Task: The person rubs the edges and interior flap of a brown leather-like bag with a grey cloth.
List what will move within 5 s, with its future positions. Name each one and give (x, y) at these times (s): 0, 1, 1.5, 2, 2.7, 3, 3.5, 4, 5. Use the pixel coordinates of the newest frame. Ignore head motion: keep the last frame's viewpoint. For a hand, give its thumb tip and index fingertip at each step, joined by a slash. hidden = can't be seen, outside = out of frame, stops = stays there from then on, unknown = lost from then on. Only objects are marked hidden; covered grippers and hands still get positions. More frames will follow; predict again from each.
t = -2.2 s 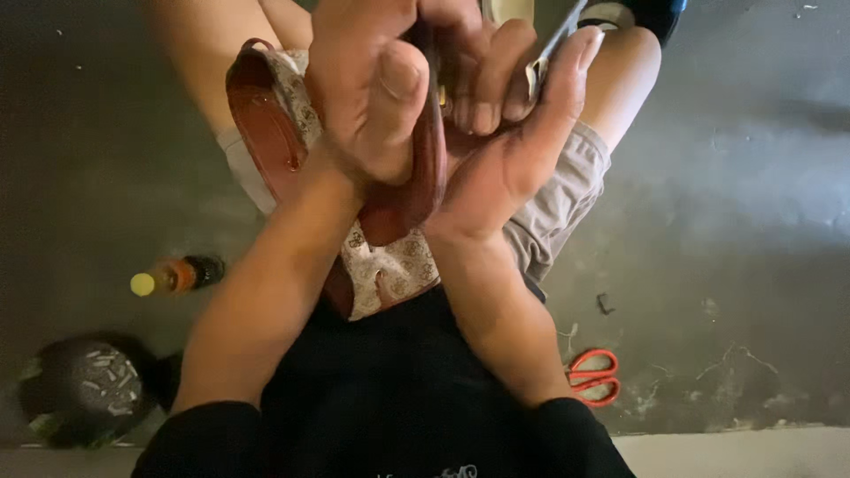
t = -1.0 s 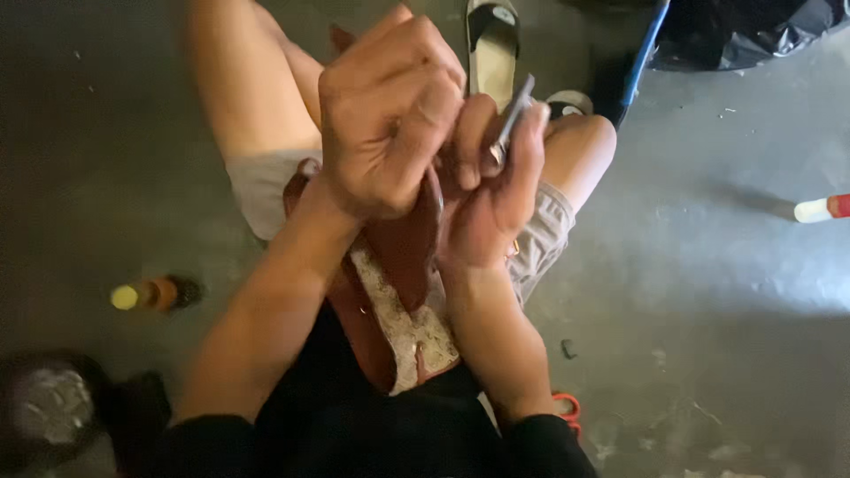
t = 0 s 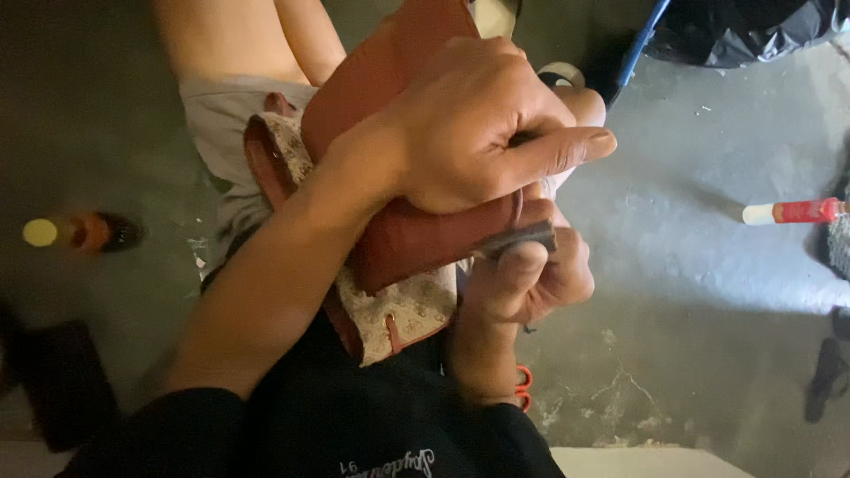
brown leather-like bag with patterned beige body: (398, 206) (386, 205) (387, 204) (389, 203) (394, 206) (389, 208) (393, 197) (392, 189) (400, 206)
small folded grey cloth: (515, 240) (474, 245) (491, 238) (503, 218) (479, 254) (487, 240) (480, 247) (486, 214) (510, 222)
left hand: (606, 142)/(515, 179) (567, 174)/(475, 158) (562, 183)/(470, 165) (554, 180)/(464, 176) (568, 158)/(566, 174) (537, 155)/(618, 117) (552, 158)/(625, 96) (538, 144)/(622, 96) (542, 161)/(613, 143)
right hand: (522, 257)/(513, 258) (489, 248)/(474, 268) (500, 249)/(487, 268) (522, 228)/(502, 254) (509, 244)/(495, 292) (492, 231)/(504, 234) (507, 241)/(483, 275) (457, 253)/(499, 226) (538, 225)/(501, 248)

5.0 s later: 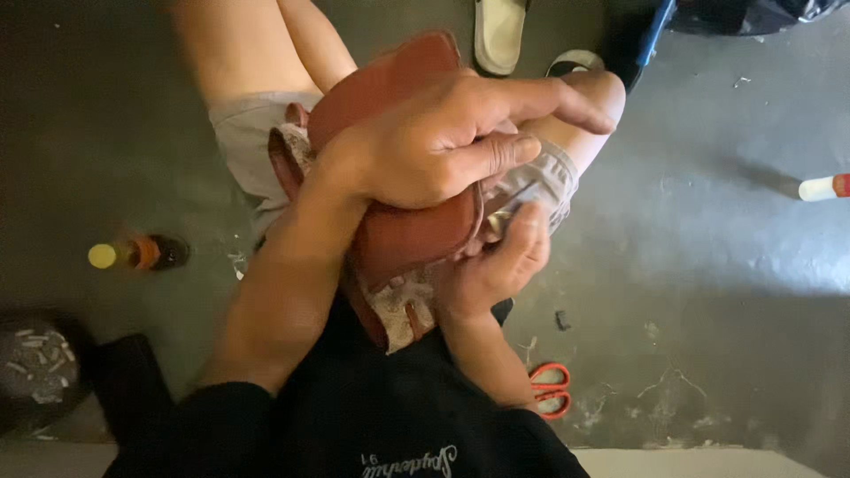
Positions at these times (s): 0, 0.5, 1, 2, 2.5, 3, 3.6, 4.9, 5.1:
brown leather-like bag with patterned beige body: (392, 202) (393, 205) (387, 208) (382, 210) (380, 202) (362, 207) stops
small folded grey cloth: (511, 210) (458, 276) (473, 239) (433, 267) (390, 269) (429, 245) (474, 211) (532, 210) (455, 239)
left hand: (528, 145)/(600, 120) (533, 155)/(593, 147) (524, 165)/(594, 147) (529, 147)/(586, 120) (529, 134)/(597, 113) (511, 134)/(588, 120) (514, 110)/(580, 121) (529, 125)/(567, 137) (529, 128)/(567, 143)
right hand: (540, 211)/(505, 237) (467, 272)/(455, 259) (498, 224)/(481, 259) (437, 264)/(461, 298) (391, 280)/(406, 259) (424, 247)/(447, 260) (471, 219)/(482, 253) (543, 213)/(545, 231) (440, 249)/(467, 254)

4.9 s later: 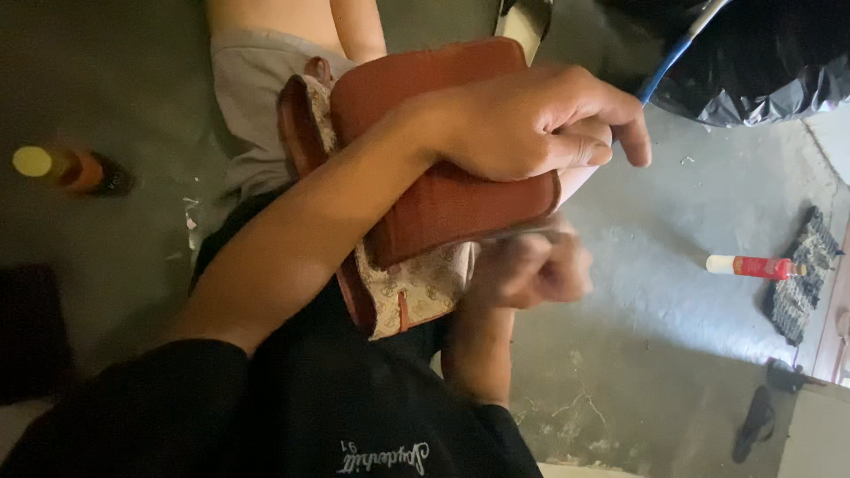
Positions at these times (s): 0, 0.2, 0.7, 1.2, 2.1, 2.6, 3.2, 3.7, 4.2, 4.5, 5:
small folded grey cloth: (518, 234) (484, 244) (533, 224) (531, 230) (549, 223) (503, 233) (544, 189) (543, 180) (512, 202) (502, 202) (543, 187)
left hand: (612, 156)/(639, 176) (613, 159)/(637, 181) (612, 158)/(641, 178) (598, 160)/(624, 175) (596, 149)/(632, 169) (606, 145)/(634, 170) (626, 111)/(665, 120) (613, 127)/(643, 139) (609, 131)/(640, 138) stops
right hand: (526, 239)/(527, 256) (475, 251)/(485, 261) (518, 241)/(506, 260) (547, 231)/(533, 275) (541, 219)/(517, 259) (532, 226)/(507, 264) (532, 202)/(517, 237) (540, 177)/(538, 238) (541, 191)/(534, 233) (505, 191)/(509, 246) (533, 182)/(521, 231)

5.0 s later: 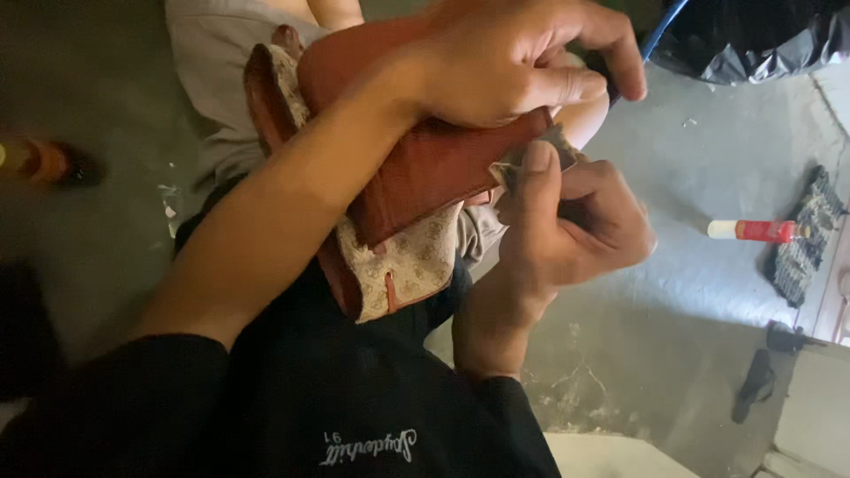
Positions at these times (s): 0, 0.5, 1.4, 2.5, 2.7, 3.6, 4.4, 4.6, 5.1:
small folded grey cloth: (531, 157) (505, 172) (458, 279) (494, 220) (496, 216) (526, 232) (482, 239) (477, 244) (503, 227)
left hand: (599, 92)/(634, 101) (592, 90)/(630, 99) (570, 98)/(551, 118) (541, 123)/(533, 126) (529, 140)/(528, 112) (502, 112)/(520, 111) (499, 110)/(534, 100) stops
right hand: (520, 152)/(508, 207) (554, 145)/(520, 208) (458, 286)/(471, 293) (532, 209)/(508, 259) (529, 205)/(507, 253) (538, 236)/(535, 248) (497, 233)/(477, 264) (496, 242)/(481, 274) (520, 227)/(498, 260)

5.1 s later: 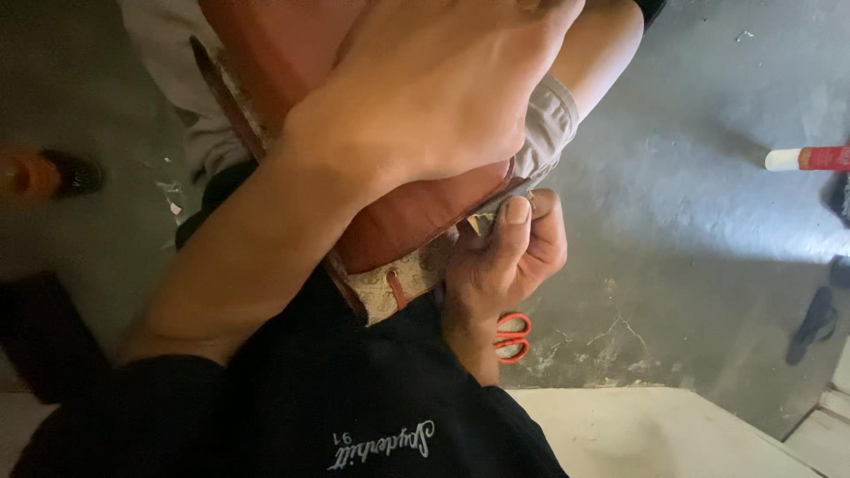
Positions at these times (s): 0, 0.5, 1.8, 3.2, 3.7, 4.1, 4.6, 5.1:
small folded grey cloth: (501, 203) (475, 214) (521, 215) (480, 209) (469, 224) (468, 226) (490, 192) (544, 219)
left hand: (484, 64)/(526, 45) (487, 68)/(522, 47) (489, 116)/(519, 66) (489, 126)/(523, 67) (502, 101)/(528, 53) (500, 118)/(526, 53) (507, 121)/(521, 60) (501, 105)/(518, 45)
right hand: (520, 203)/(499, 240) (502, 209)/(492, 241) (536, 200)/(524, 243) (495, 217)/(481, 254) (500, 213)/(483, 251) (505, 206)/(484, 244) (502, 208)/(486, 250) (534, 193)/(550, 211)

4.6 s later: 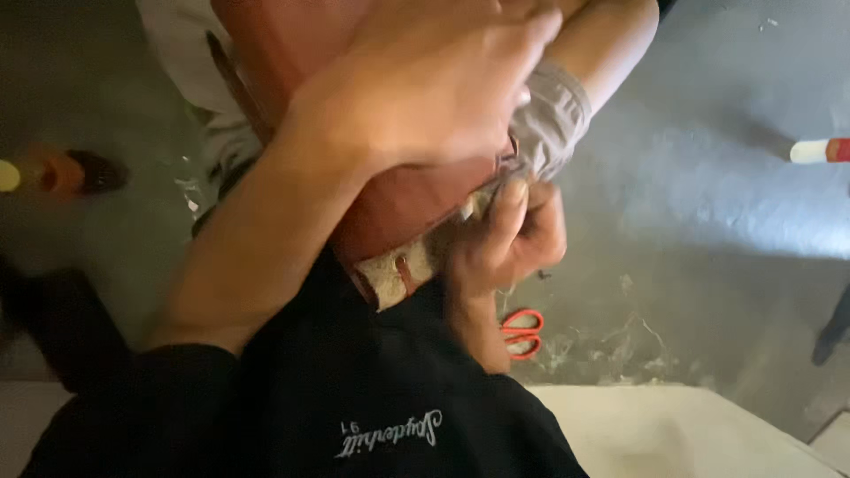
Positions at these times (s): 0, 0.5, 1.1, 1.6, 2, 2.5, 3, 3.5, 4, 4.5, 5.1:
brown leather-like bag with patterned beige body: (369, 138) (368, 152) (365, 149) (368, 150) (368, 143) (370, 149) (366, 150) (365, 149) (369, 152) stops
small folded grey cloth: (494, 189) (550, 216) (458, 233) (473, 216) (485, 208) (495, 235) (513, 231) (506, 232) (491, 234) (471, 227) (495, 224)
left hand: (511, 119)/(524, 58) (504, 103)/(520, 43) (470, 104)/(523, 49) (478, 117)/(533, 48) (494, 123)/(520, 69) (487, 124)/(510, 74) (475, 116)/(510, 71) (480, 115)/(513, 68) (485, 113)/(528, 63) (479, 102)/(522, 58) (485, 99)/(522, 64)
right hand: (505, 204)/(491, 247) (539, 190)/(556, 208) (482, 228)/(473, 267) (495, 217)/(480, 251) (508, 215)/(494, 254) (513, 233)/(499, 248) (516, 234)/(483, 241) (505, 248)/(527, 231) (500, 237)/(498, 240) (478, 227)/(465, 224) (508, 225)/(494, 241)

